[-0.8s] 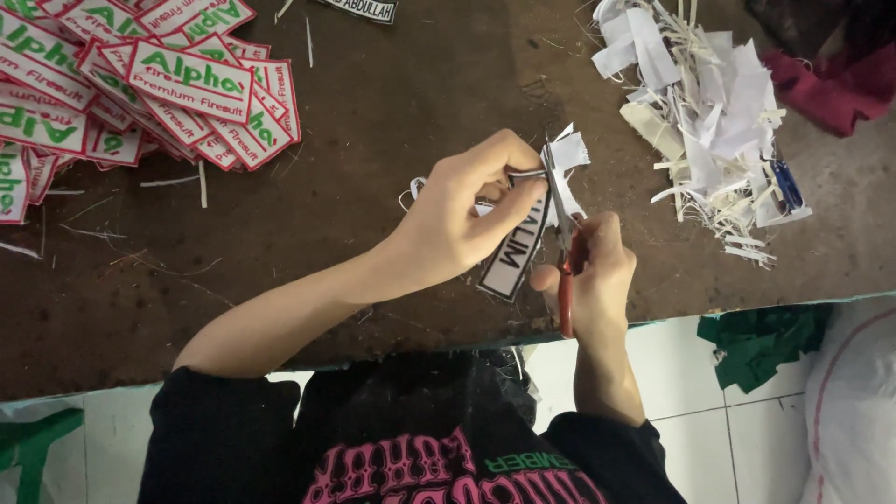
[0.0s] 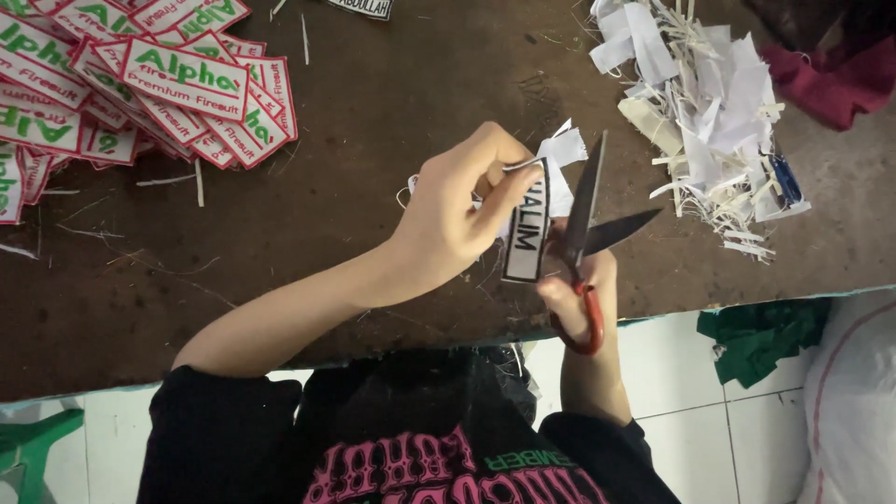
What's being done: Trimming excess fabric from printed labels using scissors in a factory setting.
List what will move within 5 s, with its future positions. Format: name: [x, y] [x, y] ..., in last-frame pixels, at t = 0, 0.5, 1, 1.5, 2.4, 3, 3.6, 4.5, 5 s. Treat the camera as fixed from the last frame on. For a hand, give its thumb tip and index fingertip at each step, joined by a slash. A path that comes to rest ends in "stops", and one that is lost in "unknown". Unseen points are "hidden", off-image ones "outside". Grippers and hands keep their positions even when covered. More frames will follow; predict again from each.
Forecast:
white HALIM name label with black border: [526, 221] [545, 205] [552, 204] [545, 208] [546, 211] [521, 215] [523, 217] [537, 202] [557, 216]
large red-handled scissors: [578, 248] [590, 256] [592, 251] [588, 248] [603, 250] [602, 252] [595, 252] [632, 245] [652, 247]
left hand: [534, 171]/[519, 182] [552, 208]/[562, 200] [553, 206]/[565, 208] [551, 211]/[559, 214] [545, 229]/[556, 196] [562, 238]/[575, 214] [557, 252]/[565, 213] [539, 188]/[519, 233] [540, 183]/[530, 234]
right hand: [546, 283]/[533, 242] [546, 263]/[560, 244] [564, 304]/[613, 246] [562, 303]/[606, 243] [564, 262]/[570, 226] [572, 298]/[629, 234] [563, 308]/[622, 248] [572, 243]/[569, 230] [585, 256]/[596, 242]

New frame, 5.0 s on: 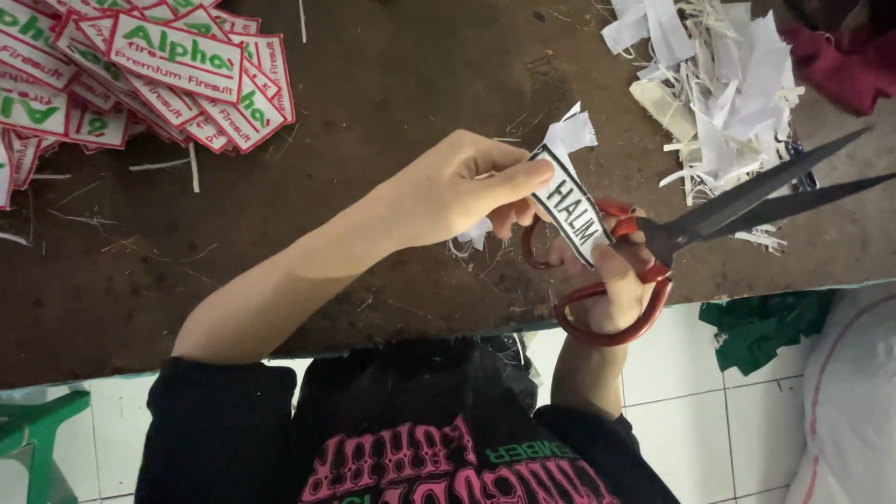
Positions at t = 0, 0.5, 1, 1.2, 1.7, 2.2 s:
white HALIM name label with black border: [568, 204] [584, 223] [569, 267] [552, 179] [536, 163] [537, 157]
large red-handled scissors: [666, 238] [700, 237] [708, 223] [661, 222] [596, 226] [595, 228]
left hand: [553, 170]/[540, 223] [531, 223]/[574, 191] [537, 294]/[533, 290] [556, 228]/[557, 221] [555, 181]/[561, 175] [559, 189]/[562, 192]
right hand: [595, 247]/[607, 232] [640, 236]/[648, 221] [635, 216]/[639, 200] [623, 248]/[595, 212] [553, 273]/[621, 224] [548, 274]/[615, 242]

